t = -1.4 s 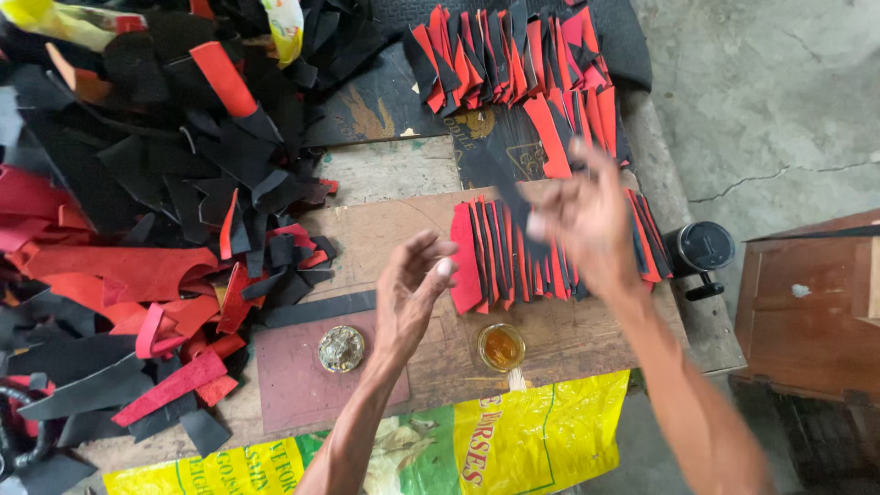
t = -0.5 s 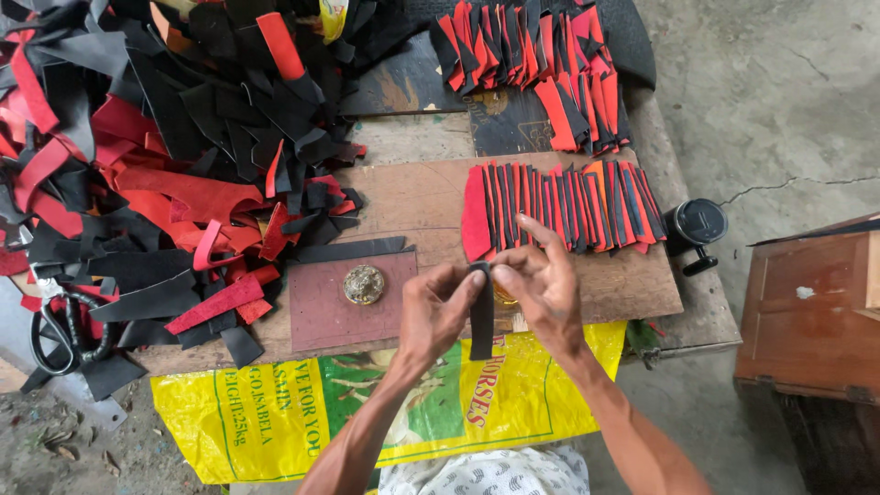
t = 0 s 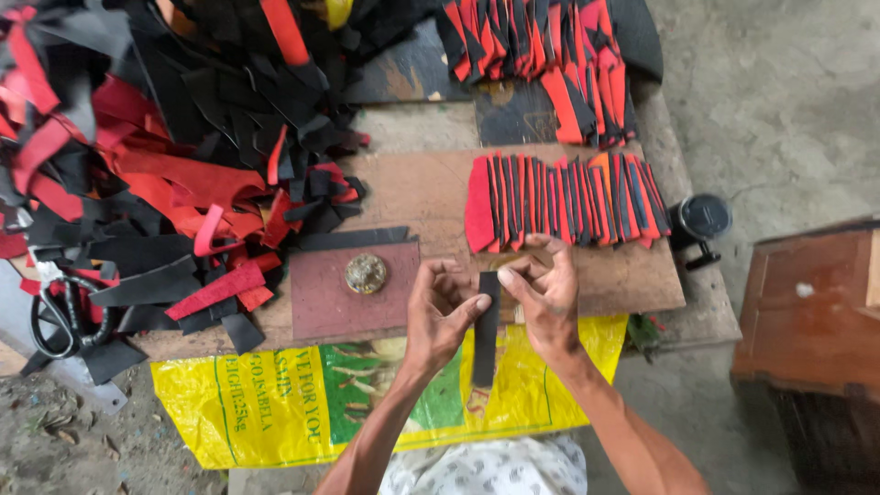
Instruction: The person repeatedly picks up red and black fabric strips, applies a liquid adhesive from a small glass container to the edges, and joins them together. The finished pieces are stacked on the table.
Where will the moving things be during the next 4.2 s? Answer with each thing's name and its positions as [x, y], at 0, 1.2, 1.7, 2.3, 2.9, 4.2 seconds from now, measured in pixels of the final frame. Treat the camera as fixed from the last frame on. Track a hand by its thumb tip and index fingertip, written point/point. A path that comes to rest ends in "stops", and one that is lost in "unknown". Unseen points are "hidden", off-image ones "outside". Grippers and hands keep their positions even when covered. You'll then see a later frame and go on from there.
long black fabric strip: [485, 330] [468, 342] [473, 342] [478, 344] [478, 344] [485, 313]
left hand: [483, 298]/[463, 274] [465, 316]/[462, 284] [475, 313]/[472, 280] [480, 312]/[476, 278] [479, 313]/[477, 279] [487, 317]/[477, 267]
right hand: [503, 273]/[524, 239] [553, 297]/[528, 292] [553, 287]/[527, 294] [521, 299]/[485, 283] [524, 305]/[485, 291] [510, 315]/[503, 278]

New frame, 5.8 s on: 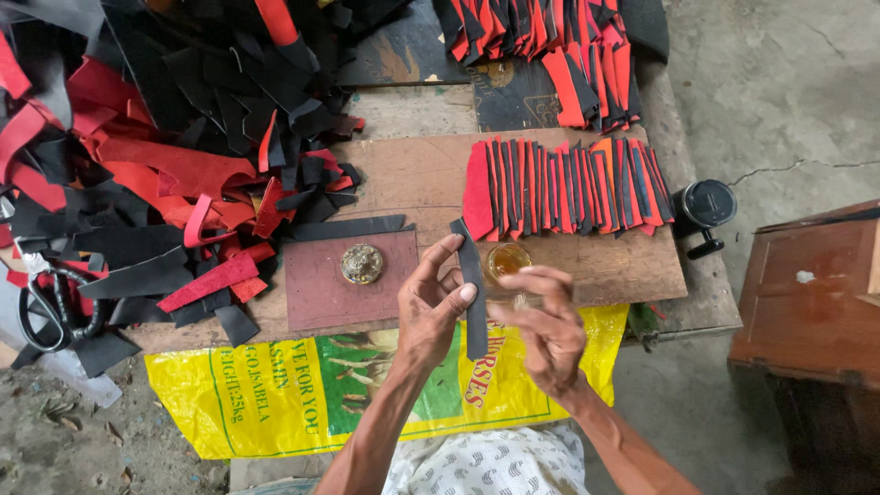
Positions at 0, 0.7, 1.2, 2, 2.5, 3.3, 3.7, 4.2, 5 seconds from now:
long black fabric strip: [473, 287] [473, 266] [474, 264] [464, 255] [462, 255] [459, 253] [458, 250] [458, 250] [440, 235]
left hand: [473, 293]/[458, 244] [479, 301]/[467, 241] [478, 298]/[464, 239] [473, 297]/[451, 232] [473, 291]/[449, 230] [473, 289]/[446, 230] [475, 284]/[444, 226] [476, 284]/[444, 227] [465, 266]/[424, 217]
right hand: [522, 311]/[492, 298] [515, 309]/[488, 281] [521, 306]/[491, 284] [513, 317]/[489, 289] [517, 317]/[491, 290] [505, 322]/[491, 283] [506, 331]/[492, 283] [504, 334]/[487, 286] [495, 334]/[485, 284]

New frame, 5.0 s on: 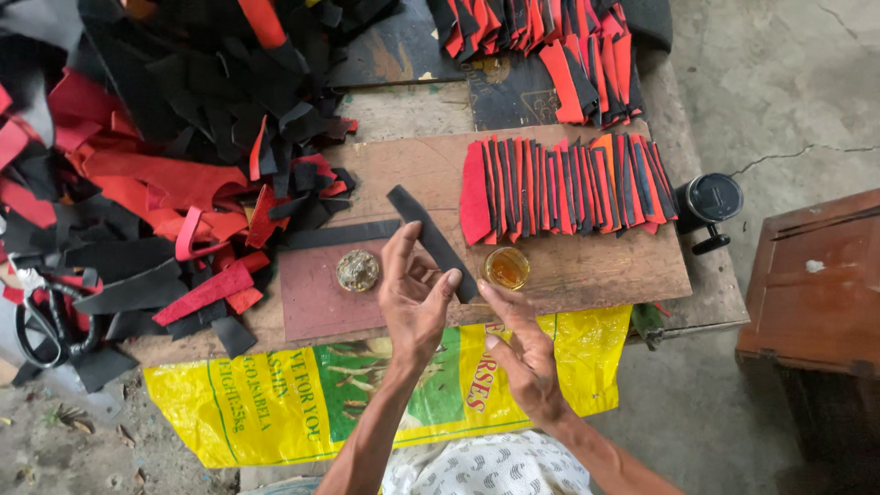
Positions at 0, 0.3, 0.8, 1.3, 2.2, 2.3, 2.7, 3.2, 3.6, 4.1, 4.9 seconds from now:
long black fabric strip: [433, 242] [457, 208] [479, 192] [471, 191] stops
red pointed fabric strip: [561, 83] [561, 83] [561, 83] [561, 83] [475, 213] [421, 188] [418, 271] [448, 304] [473, 317] [474, 313] [466, 297]
left hand: [460, 271]/[418, 221] [453, 221]/[450, 185] [469, 206]/[471, 175] [464, 209]/[461, 176] [433, 202]/[454, 167] [427, 207]/[421, 181] [423, 286]/[422, 261] [447, 313]/[446, 262] [473, 328]/[474, 267] [474, 322]/[473, 260] [466, 305]/[454, 243]
right hand: [491, 340]/[481, 289] [577, 265]/[561, 234] [580, 234]/[576, 203] [571, 131]/[606, 71] [539, 237]/[546, 185] [538, 268]/[514, 252] [537, 295]/[510, 279] [533, 281]/[514, 274] [492, 287]/[496, 247] [495, 299]/[487, 264] [497, 325]/[481, 299]

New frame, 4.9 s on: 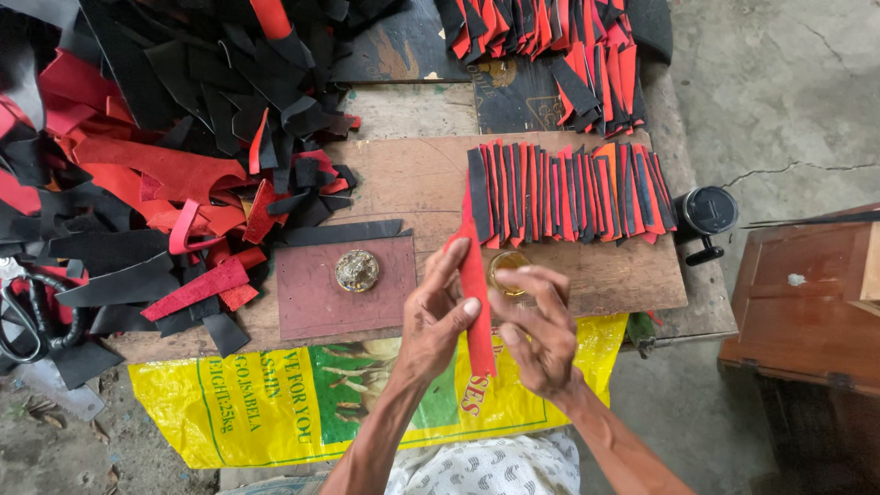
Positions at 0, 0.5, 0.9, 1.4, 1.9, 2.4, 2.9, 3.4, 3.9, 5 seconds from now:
red pointed fabric strip: [474, 297] [451, 281] [450, 275] [474, 270] [474, 271] [465, 260] [465, 260] [447, 252] [462, 255] [468, 263]
left hand: [478, 305]/[464, 242] [461, 300]/[446, 249] [458, 296]/[450, 256] [482, 314]/[470, 248] [482, 318]/[473, 248] [477, 307]/[458, 238] [480, 307]/[457, 236] [470, 292]/[438, 228] [481, 301]/[453, 231] [473, 294]/[461, 241]
right hand: [508, 326]/[493, 299] [551, 308]/[509, 270] [551, 289]/[527, 282] [509, 301]/[504, 266] [501, 302]/[492, 270] [516, 312]/[491, 295] [515, 308]/[489, 287] [520, 323]/[492, 316] [504, 321]/[485, 277] [539, 291]/[505, 280]

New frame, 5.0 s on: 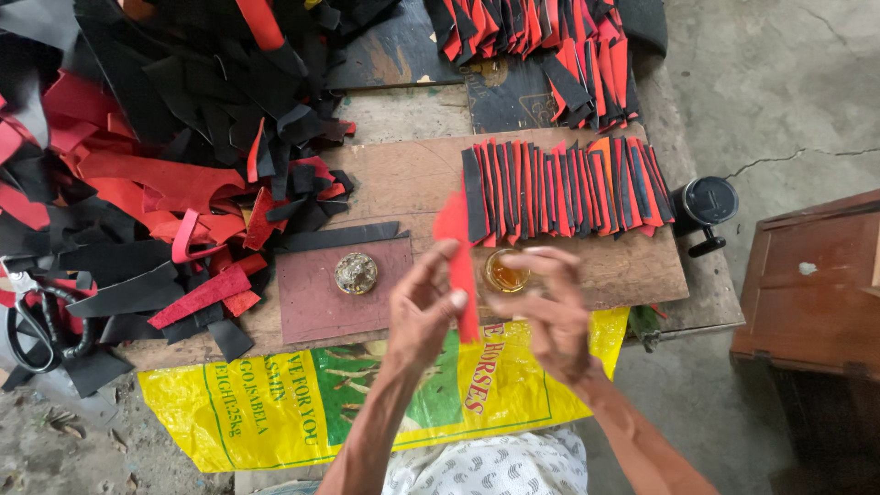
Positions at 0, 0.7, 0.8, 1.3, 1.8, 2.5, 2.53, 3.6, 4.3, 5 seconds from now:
red pointed fabric strip: [459, 265] [468, 198] [468, 197] [460, 198] stops
short black fabric strip: [567, 85] [567, 85] [567, 85] [567, 85] [567, 85] [467, 273] [463, 272] [466, 312] [484, 318] [472, 297]
left hand: [464, 297]/[453, 244] [466, 216]/[461, 175] [466, 214]/[462, 175] [463, 215]/[453, 176] [447, 219]/[440, 191] [473, 290]/[461, 267] [468, 293]/[455, 266] [462, 333]/[458, 275] [478, 342]/[476, 278] [468, 318]/[458, 256]
right hand: [529, 292]/[494, 282] [576, 260]/[568, 232] [576, 253]/[569, 225] [600, 115]/[613, 74] [587, 109]/[608, 67] [504, 297]/[518, 252] [511, 295]/[519, 256] [514, 286]/[502, 273] [500, 298]/[494, 267] [495, 328]/[485, 296]

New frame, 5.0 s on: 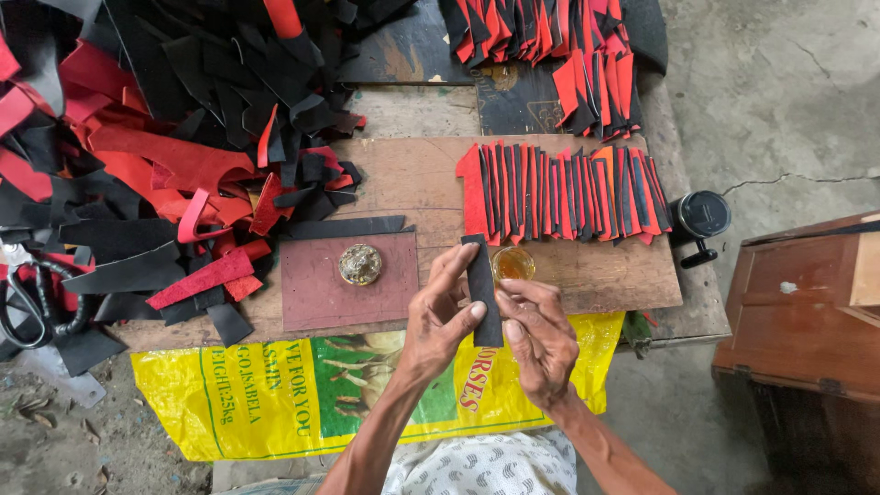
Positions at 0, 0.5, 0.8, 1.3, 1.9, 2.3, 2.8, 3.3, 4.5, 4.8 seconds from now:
short black fabric strip: [483, 290] [473, 279] [462, 274] [454, 279] [462, 278] [475, 276] [469, 268] [466, 267] [494, 302] [477, 279]
left hand: [485, 308]/[474, 248] [483, 305]/[457, 236] [475, 295]/[442, 231] [467, 301]/[438, 237] [470, 305]/[456, 246] [486, 311]/[468, 242] [479, 303]/[454, 236] [480, 300]/[455, 235] [502, 331]/[495, 266] [490, 303]/[474, 244]
right hand: [511, 319]/[501, 287] [502, 330]/[495, 301] [513, 331]/[503, 311] [535, 305]/[506, 270] [553, 299]/[532, 285] [509, 318]/[502, 285] [500, 331]/[494, 305] [513, 335]/[506, 314] [534, 293]/[519, 243] [521, 339]/[504, 294]

